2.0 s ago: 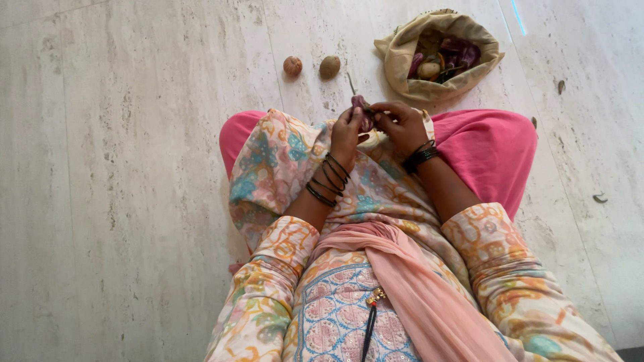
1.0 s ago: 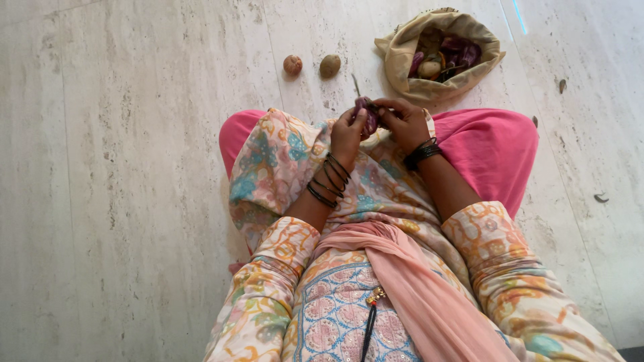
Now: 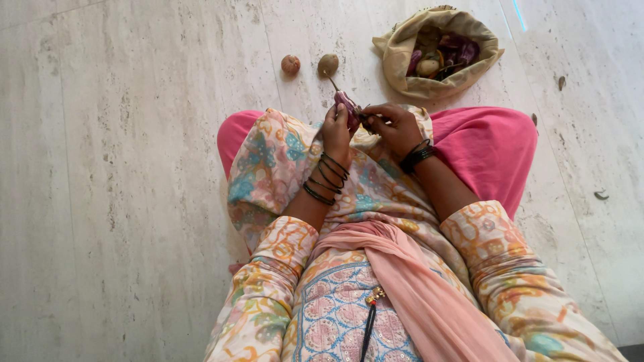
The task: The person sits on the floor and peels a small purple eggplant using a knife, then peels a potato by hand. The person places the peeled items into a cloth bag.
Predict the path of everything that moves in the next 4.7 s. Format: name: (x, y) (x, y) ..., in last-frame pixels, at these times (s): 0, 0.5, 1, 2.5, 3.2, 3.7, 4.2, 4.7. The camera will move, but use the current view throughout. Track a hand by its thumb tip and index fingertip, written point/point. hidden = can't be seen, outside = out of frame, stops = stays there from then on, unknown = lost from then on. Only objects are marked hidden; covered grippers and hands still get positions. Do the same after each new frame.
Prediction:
small purple eggplant with stem: (347, 108) (357, 108) (373, 120) (365, 112) (365, 115) (371, 114) (361, 111) (349, 109)
small dark green stem piece: (364, 119) (370, 114) (378, 107) (374, 107) (373, 108) (374, 102) (370, 111) (362, 118)
left hand: (340, 103)/(349, 101) (344, 107)/(352, 102) (365, 112)/(374, 115) (360, 110)/(363, 104) (362, 109)/(368, 105) (369, 110)/(374, 116) (356, 105)/(358, 103) (341, 108)/(344, 102)
right hand: (371, 121)/(365, 113) (376, 116)/(370, 107) (386, 110)/(382, 101) (382, 111)/(376, 102) (378, 113)/(372, 100) (381, 106)/(374, 96) (376, 115)/(371, 105) (369, 122)/(365, 113)

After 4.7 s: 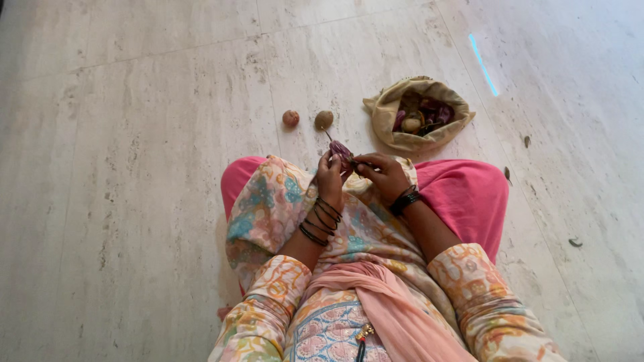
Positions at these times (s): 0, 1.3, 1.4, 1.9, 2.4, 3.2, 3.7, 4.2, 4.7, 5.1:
small purple eggplant with stem: (342, 157) (351, 162) (342, 157) (363, 165) (346, 159) (343, 158) (358, 164) (357, 163) (344, 160) (360, 169)
small dark green stem piece: (354, 165) (361, 161) (355, 167) (368, 157) (358, 168) (355, 168) (366, 163) (365, 162) (356, 168) (366, 159)
left hand: (335, 155)/(338, 150) (345, 159)/(351, 155) (337, 158)/(343, 154) (361, 162)/(360, 160) (347, 153)/(344, 155) (344, 155)/(338, 153) (356, 163)/(356, 159) (354, 161)/(358, 162) (342, 158)/(346, 155) (358, 163)/(363, 164)
right hand: (360, 168)/(356, 160) (365, 163)/(361, 157) (361, 168)/(357, 162) (371, 160)/(369, 152) (363, 167)/(358, 161) (359, 167)/(354, 161) (370, 166)/(367, 159) (368, 162)/(365, 156) (362, 171)/(358, 164) (371, 162)/(367, 155)

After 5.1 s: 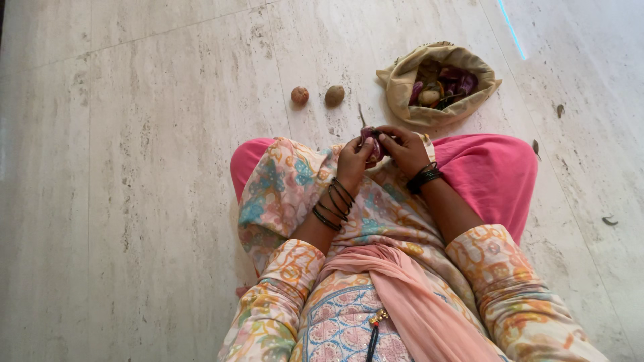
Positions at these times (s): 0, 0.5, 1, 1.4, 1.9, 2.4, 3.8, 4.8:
small purple eggplant with stem: (370, 145) (371, 146) (354, 137) (366, 144) (367, 147) (379, 155) (349, 137) (369, 144)
small dark green stem piece: (376, 135) (376, 137) (368, 143) (371, 136) (377, 134) (378, 126) (365, 148) (378, 141)
left hand: (368, 139)/(373, 140) (368, 140)/(374, 141) (351, 132)/(358, 133) (362, 138)/(368, 138) (361, 141)/(369, 141) (376, 146)/(384, 147) (346, 135)/(352, 137) (366, 140)/(371, 141)
right hand: (382, 137)/(377, 131) (380, 140)/(375, 134) (374, 147)/(369, 139) (377, 141)/(371, 131) (381, 137)/(378, 126) (385, 132)/(384, 121) (373, 148)/(364, 143) (381, 139)/(378, 132)

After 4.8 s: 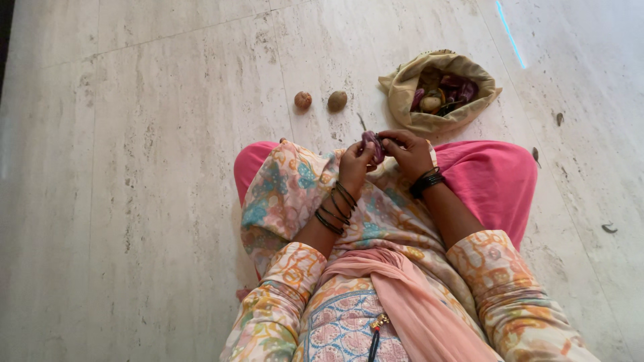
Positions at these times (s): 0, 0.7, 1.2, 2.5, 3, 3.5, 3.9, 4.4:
small purple eggplant with stem: (372, 147) (372, 149) (377, 151) (369, 146) (353, 141) (381, 156) (362, 145) (351, 141)
small dark green stem piece: (381, 144) (380, 143) (384, 142) (379, 149) (371, 153) (386, 143) (374, 148) (367, 151)
left hand: (370, 143)/(375, 144) (369, 143)/(373, 141) (372, 144)/(378, 146) (367, 143)/(370, 140) (351, 140)/(355, 138) (382, 151)/(386, 150) (362, 139)/(367, 147) (352, 136)/(356, 141)
right hand: (384, 142)/(381, 135) (385, 145)/(382, 137) (387, 144)/(384, 136) (382, 147)/(378, 140) (376, 155)/(372, 149) (390, 143)/(388, 135) (377, 149)/(375, 141) (372, 152)/(369, 146)

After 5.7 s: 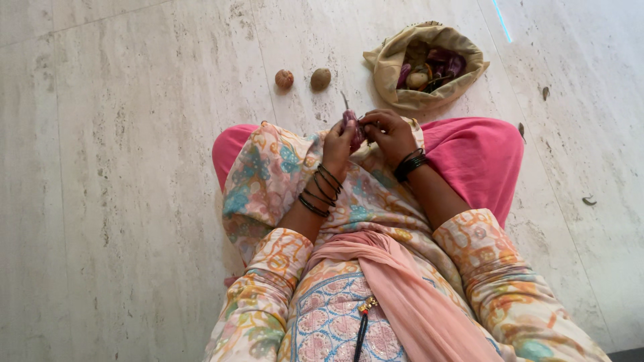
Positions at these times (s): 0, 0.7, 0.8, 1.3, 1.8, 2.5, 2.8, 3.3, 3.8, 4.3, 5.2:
small purple eggplant with stem: (352, 129) (363, 130) (359, 129) (368, 132) (364, 130) (365, 131) (338, 123) (344, 123) (365, 133) stops
small dark green stem piece: (363, 128) (369, 119) (370, 119) (372, 117) (371, 120) (371, 119) (356, 133) (361, 133) (369, 121) stops
left hand: (350, 121)/(357, 121) (358, 123)/(366, 122) (356, 123)/(360, 119) (362, 125)/(369, 125) (360, 126)/(364, 123) (362, 127)/(364, 122) (336, 119)/(340, 112) (343, 121)/(347, 115) (362, 126)/(368, 124) (360, 125)/(363, 118) (359, 125)/(365, 123)
right hand: (367, 129)/(364, 121) (372, 124)/(371, 109) (372, 125)/(372, 109) (376, 121)/(374, 108) (376, 123)/(372, 112) (374, 121)/(369, 111) (361, 132)/(354, 123) (367, 132)/(359, 123) (375, 122)/(370, 113) stops

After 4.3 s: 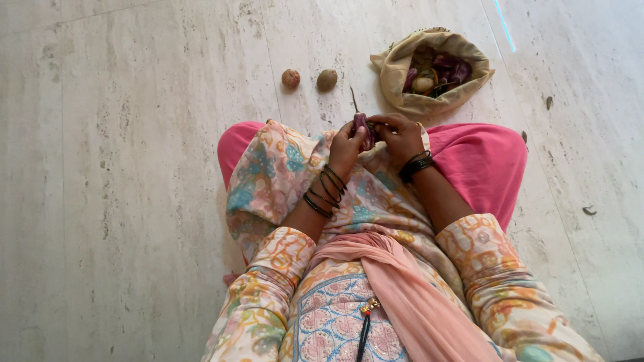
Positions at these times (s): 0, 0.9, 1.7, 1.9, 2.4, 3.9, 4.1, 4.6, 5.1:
small purple eggplant with stem: (363, 131) (365, 135) (341, 127) (347, 129) (345, 127) (356, 127) (371, 135) (360, 130) (348, 129)
small dark green stem piece: (373, 128) (373, 125) (361, 138) (361, 135) (361, 138) (367, 130) (382, 121) (371, 127) (362, 136)
left hand: (362, 128)/(365, 121) (361, 128)/(367, 127) (344, 122)/(342, 115) (348, 122)/(352, 118) (344, 121)/(346, 115) (355, 125)/(358, 123) (370, 132)/(372, 132) (358, 128)/(363, 128) (346, 124)/(354, 120)
right hand: (377, 128)/(371, 117) (377, 128)/(371, 118) (367, 137)/(359, 127) (368, 134)/(361, 125) (366, 137)/(359, 128) (372, 131)/(370, 119) (384, 122)/(383, 109) (375, 129)/(371, 119) (368, 135)/(363, 126)

